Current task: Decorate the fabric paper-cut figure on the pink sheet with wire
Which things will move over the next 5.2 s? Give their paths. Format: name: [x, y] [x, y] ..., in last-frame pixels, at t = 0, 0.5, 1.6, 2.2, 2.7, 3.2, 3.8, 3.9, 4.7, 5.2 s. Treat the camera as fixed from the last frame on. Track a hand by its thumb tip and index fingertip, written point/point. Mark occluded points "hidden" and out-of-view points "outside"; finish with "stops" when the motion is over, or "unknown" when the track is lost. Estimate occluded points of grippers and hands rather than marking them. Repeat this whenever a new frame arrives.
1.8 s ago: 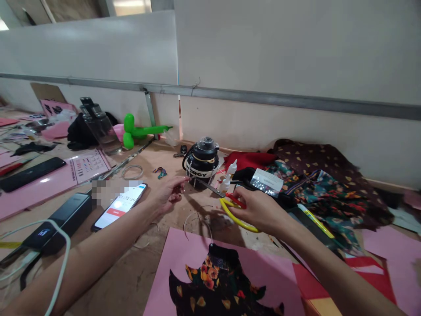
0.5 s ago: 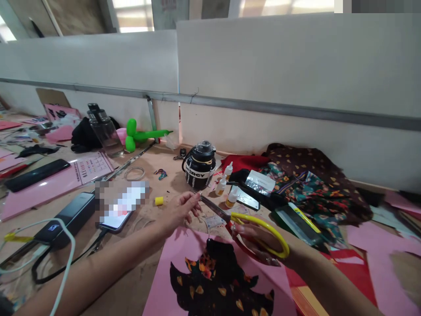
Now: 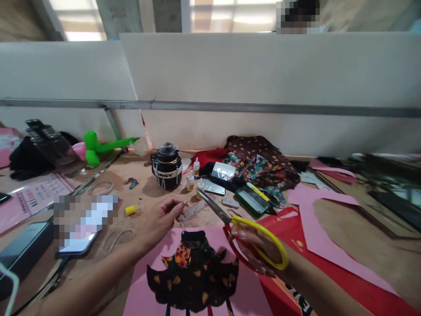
red and yellow scissors: [237, 228] [287, 222] [291, 216] [274, 192] [267, 184] [266, 184] [265, 183] [243, 195] [199, 202] [194, 197]
long curved beige wire: [180, 213] [168, 211] [168, 211] [168, 211] [168, 211] [168, 211] [168, 211] [166, 211] [165, 208] [165, 207]
left hand: [186, 202]/[187, 206] [241, 182]/[244, 181] [261, 185]/[264, 188] [253, 174]/[258, 181] [257, 176]/[262, 182] [239, 188]/[238, 195] [212, 215]/[215, 218] [170, 194]/[171, 195] [164, 191]/[164, 188] [161, 187]/[162, 189]
right hand: [235, 228]/[241, 245] [285, 225]/[284, 229] [284, 220]/[289, 230] [260, 189]/[274, 187] [253, 181]/[265, 179] [259, 186]/[276, 183] [259, 178]/[258, 190] [242, 192]/[229, 202] [188, 211]/[202, 211] [183, 202]/[192, 206]

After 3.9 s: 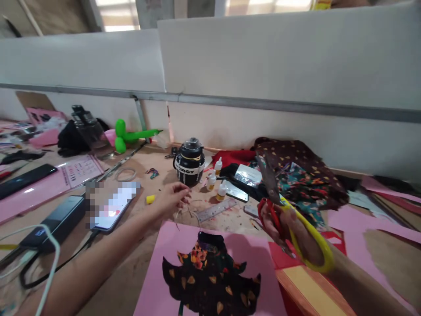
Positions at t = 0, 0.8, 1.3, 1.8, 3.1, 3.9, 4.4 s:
red and yellow scissors: [281, 211] [221, 207] [214, 200] [208, 197] [199, 194] [205, 200] [224, 219]
left hand: [192, 193]/[192, 194] [185, 188]/[185, 185] [183, 184]/[183, 186] [182, 185]/[183, 186] [179, 185]/[179, 191] [181, 187]/[186, 191] [188, 192]/[192, 196]
right hand: [284, 208]/[259, 214] [211, 215]/[225, 217] [204, 203]/[213, 209] [200, 203]/[210, 209] [191, 198]/[206, 205] [195, 206]/[210, 213] [218, 221]/[231, 218]

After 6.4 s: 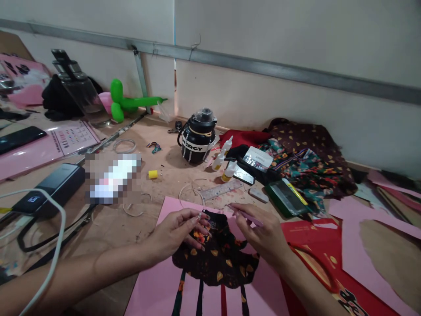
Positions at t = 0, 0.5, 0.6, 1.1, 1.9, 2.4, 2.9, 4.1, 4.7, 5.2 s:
pink tweezers: [247, 217] [250, 256] [250, 258] [232, 248] [253, 242] [249, 221] [245, 227] [224, 220] [234, 219] [244, 231]
short snippet of wire: [203, 214] [207, 223] [207, 223] [207, 223] [206, 224] hidden hidden hidden [204, 218] [204, 219]
left hand: [207, 216]/[207, 219] [207, 224]/[212, 227] [208, 224]/[213, 228] [209, 223]/[213, 226] [207, 226]/[211, 227] [205, 236]/[215, 232] [190, 194]/[194, 200] [194, 197]/[199, 213] [203, 219]/[206, 228] [204, 221]/[208, 231]
right hand: [238, 213]/[230, 209] [232, 246]/[220, 231] [231, 247]/[219, 232] [228, 252]/[218, 240] [234, 233]/[225, 227] [236, 212]/[230, 211] [231, 221]/[225, 219] [222, 216]/[218, 217] [225, 214]/[223, 215] [232, 225]/[225, 219]

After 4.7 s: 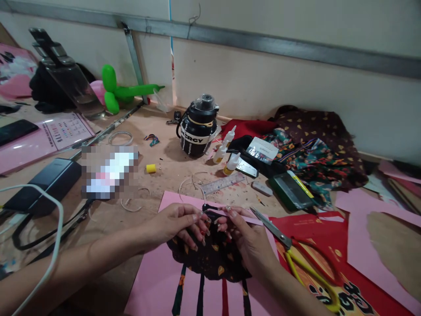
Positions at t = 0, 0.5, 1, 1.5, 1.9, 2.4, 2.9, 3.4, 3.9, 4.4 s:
pink tweezers: [237, 215] [248, 228] [237, 253] [221, 238] [240, 243] [239, 215] [240, 235] [223, 233] [241, 217] [240, 205]
left hand: [204, 215]/[207, 224] [205, 216]/[209, 226] [203, 216]/[209, 224] [204, 216]/[209, 225] [204, 218]/[209, 227] [205, 217]/[211, 223] [206, 216]/[209, 227] [205, 216]/[208, 226] [207, 218]/[209, 228] [209, 224]/[218, 205]
right hand: [227, 209]/[225, 210] [235, 221]/[227, 215] [226, 244]/[215, 233] [227, 249]/[209, 237] [229, 237]/[217, 226] [230, 209]/[226, 209] [230, 233]/[220, 223] [223, 245]/[213, 234] [230, 212]/[226, 213] [242, 200]/[238, 200]

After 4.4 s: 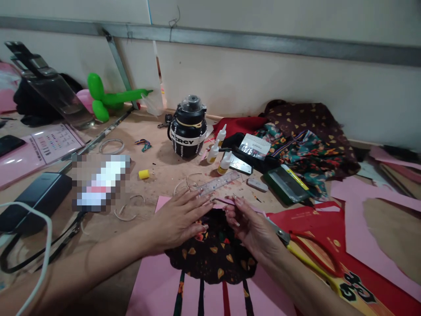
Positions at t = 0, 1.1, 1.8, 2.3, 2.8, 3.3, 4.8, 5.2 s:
pink tweezers: [234, 205] [223, 228] [224, 231] [223, 230] [225, 230] [225, 229] [224, 225] [226, 222]
left hand: [205, 227]/[213, 206] [187, 222]/[198, 216] [186, 219]/[202, 211] [187, 218]/[199, 212] [187, 218]/[199, 216] stops
right hand: [235, 200]/[232, 199] [216, 225]/[207, 217] [217, 228]/[206, 219] [216, 227]/[206, 220] [217, 228]/[207, 217] [217, 227]/[209, 217] [215, 223]/[205, 211] [217, 220]/[208, 210]

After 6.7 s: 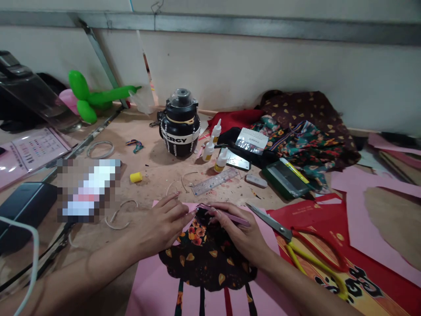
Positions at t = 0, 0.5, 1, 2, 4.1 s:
pink tweezers: [226, 215] [227, 215] [227, 216] [306, 223] hidden
left hand: [183, 221]/[196, 216] [183, 222]/[195, 216] [183, 222]/[196, 217] [198, 235]/[209, 210] [179, 160]/[178, 161]
right hand: [217, 211]/[209, 205] [217, 212]/[210, 207] [217, 213]/[210, 210] [313, 238]/[294, 226] unknown

